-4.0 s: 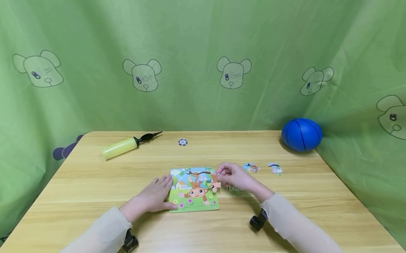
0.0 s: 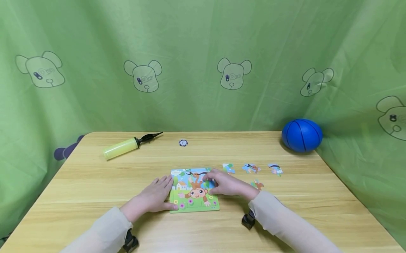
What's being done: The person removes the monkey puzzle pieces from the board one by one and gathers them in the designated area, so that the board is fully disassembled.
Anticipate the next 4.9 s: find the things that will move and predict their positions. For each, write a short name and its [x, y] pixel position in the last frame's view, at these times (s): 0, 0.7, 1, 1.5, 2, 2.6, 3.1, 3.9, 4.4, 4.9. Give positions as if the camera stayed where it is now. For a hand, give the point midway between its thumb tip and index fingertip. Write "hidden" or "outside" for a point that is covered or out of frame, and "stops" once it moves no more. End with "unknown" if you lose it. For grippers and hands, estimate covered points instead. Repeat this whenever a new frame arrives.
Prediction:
monkey eye and trees puzzle piece: [207, 188] [205, 187] [206, 184] [205, 185] [228, 181] [264, 181] [285, 188] stops
right hand: [215, 186] [214, 186] [214, 183] [218, 178] [243, 173] [278, 173] [296, 182] [296, 181] [294, 178] [270, 166]

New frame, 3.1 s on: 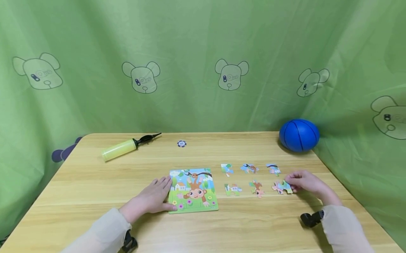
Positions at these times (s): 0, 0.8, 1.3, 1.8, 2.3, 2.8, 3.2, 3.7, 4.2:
right hand: [293, 181] [294, 180] [292, 177] [268, 166] [233, 173] [204, 188] [193, 195] stops

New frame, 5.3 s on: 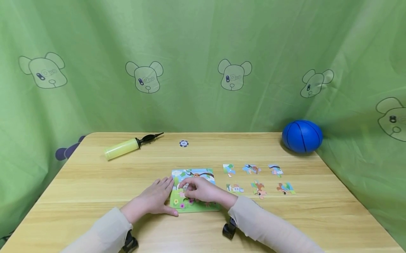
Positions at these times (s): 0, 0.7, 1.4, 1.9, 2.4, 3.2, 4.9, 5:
yellow and pink flowers puzzle piece: [183, 198] [199, 199] [235, 209] [240, 217] stops
right hand: [192, 191] [214, 190] [247, 200] [252, 208] [252, 210] [222, 198] [209, 198] [209, 198]

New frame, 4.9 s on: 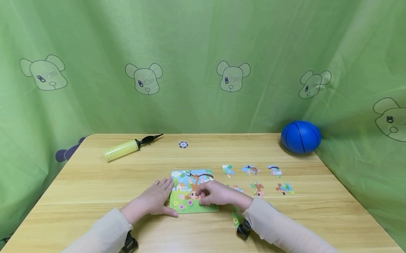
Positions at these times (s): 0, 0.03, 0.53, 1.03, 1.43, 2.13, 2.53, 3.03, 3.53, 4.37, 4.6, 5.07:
monkey chin and pink flower puzzle piece: [195, 203] [195, 203] [194, 202] [194, 201] [195, 200] [229, 198] [253, 205] [268, 218] stops
right hand: [208, 198] [208, 198] [209, 196] [209, 194] [209, 193] [243, 190] [267, 197] [280, 208] [281, 208] [246, 188] [233, 189] [219, 195]

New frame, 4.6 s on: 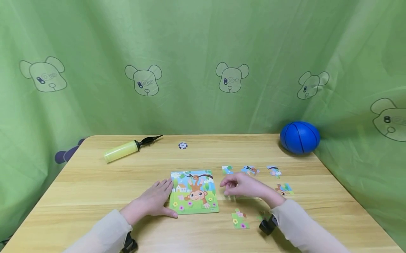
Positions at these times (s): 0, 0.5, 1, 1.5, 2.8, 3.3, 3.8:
monkey hand and yellow flower puzzle piece: [209, 203] [209, 203] [209, 203] [209, 202] [217, 194] [247, 191] [280, 198]
right hand: [232, 189] [218, 195] [216, 196] [216, 193] [228, 184] [256, 181] [287, 186]

